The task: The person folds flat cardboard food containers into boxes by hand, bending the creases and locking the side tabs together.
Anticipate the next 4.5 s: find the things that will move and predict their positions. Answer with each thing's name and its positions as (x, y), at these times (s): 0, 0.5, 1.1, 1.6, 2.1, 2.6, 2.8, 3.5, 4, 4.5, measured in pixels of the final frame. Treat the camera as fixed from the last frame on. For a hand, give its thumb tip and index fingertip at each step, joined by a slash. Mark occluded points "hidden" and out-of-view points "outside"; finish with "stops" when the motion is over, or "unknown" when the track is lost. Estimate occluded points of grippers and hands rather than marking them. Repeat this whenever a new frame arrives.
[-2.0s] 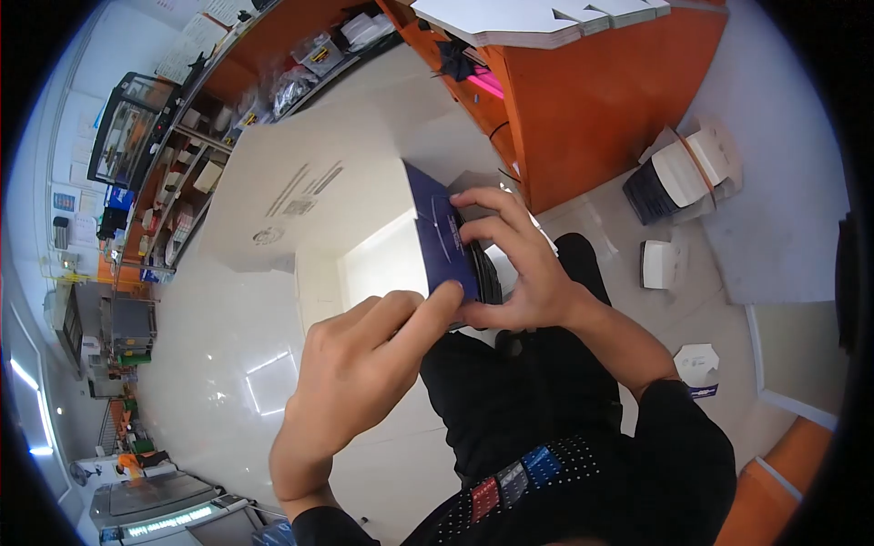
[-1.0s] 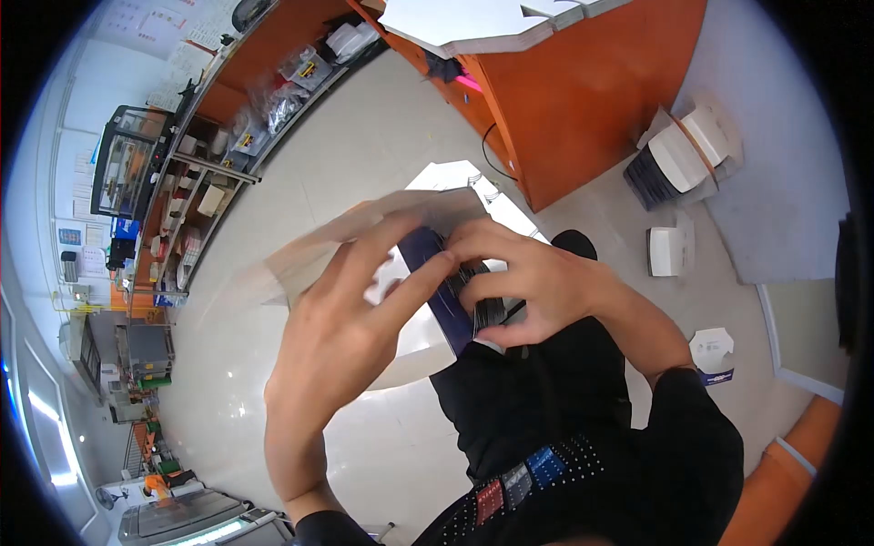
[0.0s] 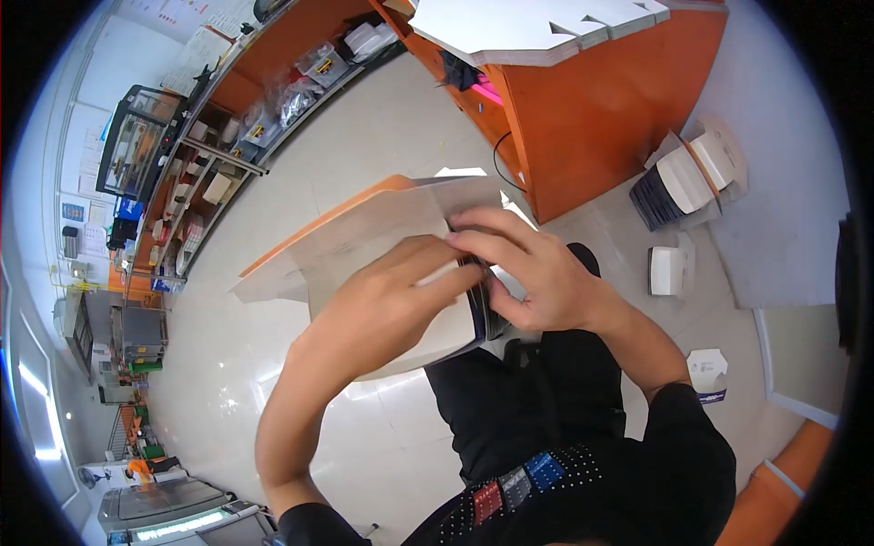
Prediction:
navy and orange cardboard food box: (389, 284) (454, 277) (434, 256) (399, 273) (399, 273) (399, 273) (399, 273) hidden hidden hidden
navy and orange cardboard food box: (669, 269) (669, 269) (669, 269) (669, 269) (654, 278) (669, 259) (705, 210) (316, 320) (319, 300) (325, 298)
left hand: (441, 298)/(461, 272) (478, 363)/(450, 319) (462, 326)/(446, 321) (293, 339)/(300, 338) (313, 365)/(316, 362) (301, 357)/(317, 339) (313, 349)/(314, 330) (300, 342)/(299, 310) (308, 334)/(305, 309) (368, 352)/(351, 318)
right hand: (493, 283)/(458, 251) (485, 296)/(470, 279) (631, 301)/(639, 285) (621, 307)/(623, 296) (624, 309)/(628, 301) (659, 297)/(666, 297) (693, 281)/(706, 273) (476, 294)/(420, 301) (479, 278)/(435, 280) (455, 299)/(421, 299)

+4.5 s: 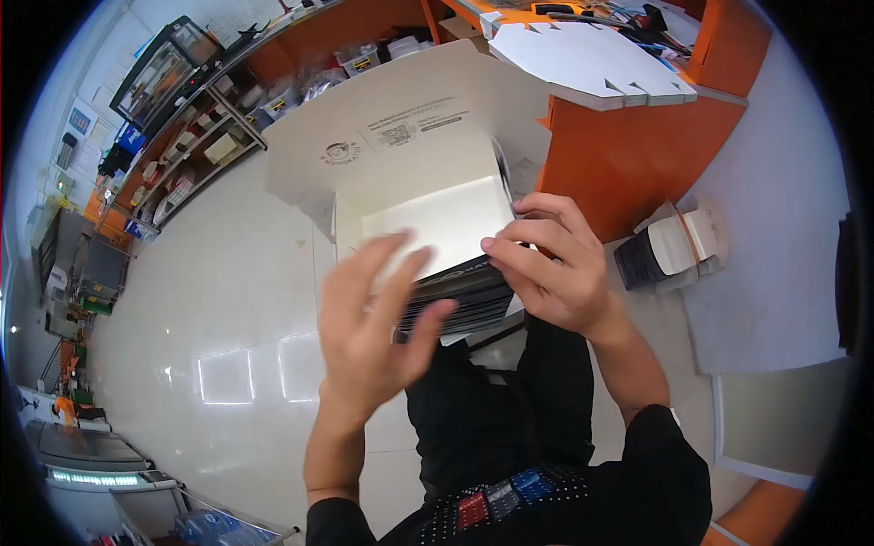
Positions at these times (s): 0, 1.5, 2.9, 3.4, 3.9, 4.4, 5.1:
navy and orange cardboard food box: (417, 205) (503, 198) (498, 195) (488, 199) (453, 233) (458, 239) (446, 231)
left hand: (422, 281)/(428, 236) (495, 302)/(530, 268) (483, 235)/(501, 226) (497, 230)/(514, 209) (351, 242)/(357, 209) (331, 246)/(329, 221) (352, 289)/(382, 278)
right hand: (503, 259)/(488, 241) (538, 288)/(534, 270) (526, 249)/(521, 233) (538, 253)/(526, 214) (528, 258)/(519, 240) (528, 273)/(505, 233) (509, 270)/(490, 268)

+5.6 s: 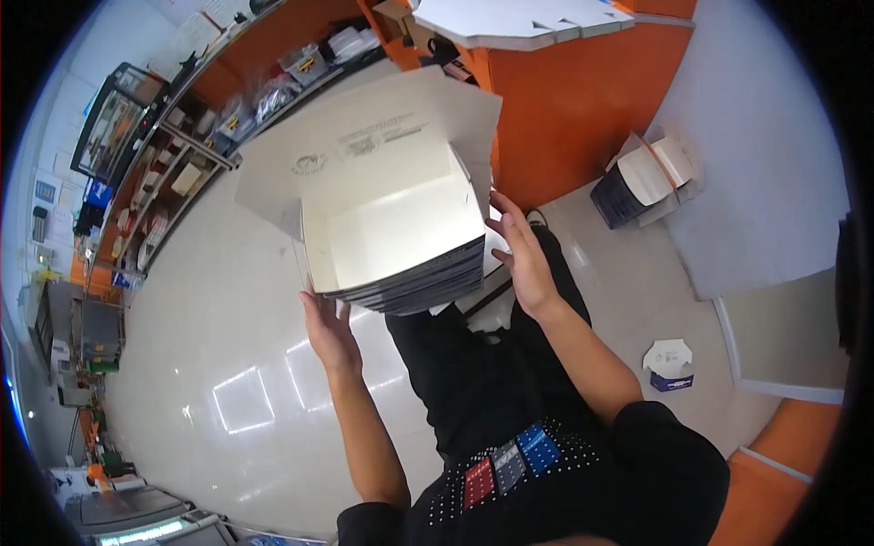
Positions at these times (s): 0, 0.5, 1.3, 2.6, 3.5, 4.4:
navy and orange cardboard food box: (669, 364) (669, 364) (669, 364) (678, 363) (663, 380) (607, 223)
left hand: (298, 294)/(313, 271) (339, 321)/(328, 319) (381, 371)/(391, 378) (386, 373)/(395, 381) (390, 370)/(402, 375) (559, 344)/(564, 275)
right hand: (508, 213)/(490, 193) (611, 296)/(618, 292) (651, 388)/(650, 381) (655, 372)/(656, 374) (663, 406)/(668, 410) (637, 233)/(627, 211)

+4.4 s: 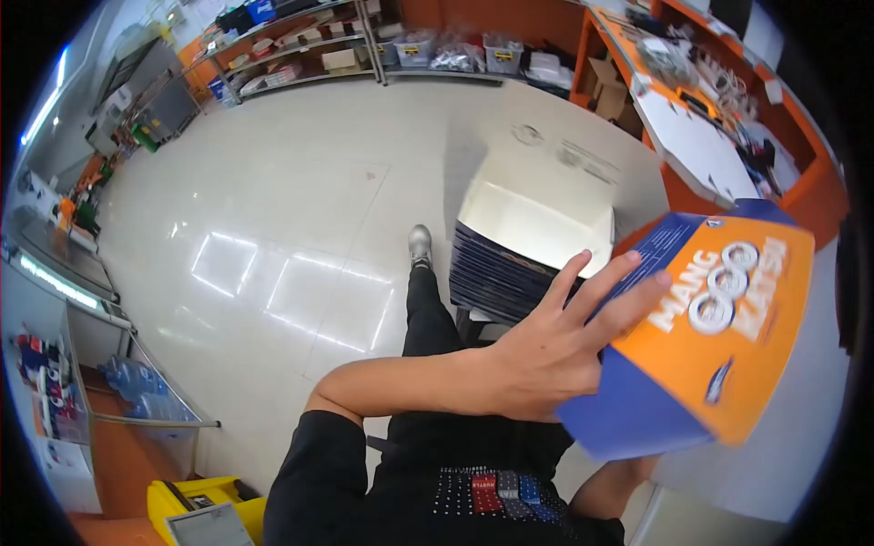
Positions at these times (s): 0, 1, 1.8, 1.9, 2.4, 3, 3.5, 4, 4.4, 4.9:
navy and orange cardboard food box: (690, 328) (553, 175) (554, 209) (552, 208) (555, 219) (568, 223) (539, 217) (534, 188) (543, 173) (538, 195)
left hand: (600, 391)/(651, 338) (460, 205)/(492, 121) (477, 249)/(454, 175) (478, 251)/(445, 178) (481, 254)/(459, 191) (492, 266)/(491, 210) (482, 249)/(490, 207) (588, 268)/(622, 254) (579, 248)/(618, 236) (574, 276)/(611, 278)
right hand: (683, 362)/(685, 344) (601, 254)/(641, 175) (609, 276)/(639, 193) (608, 281)/(639, 197) (612, 293)/(639, 209) (629, 292)/(656, 222) (597, 284)/(617, 207) (591, 285)/(627, 214) (589, 282)/(604, 242) (599, 300)/(611, 267)

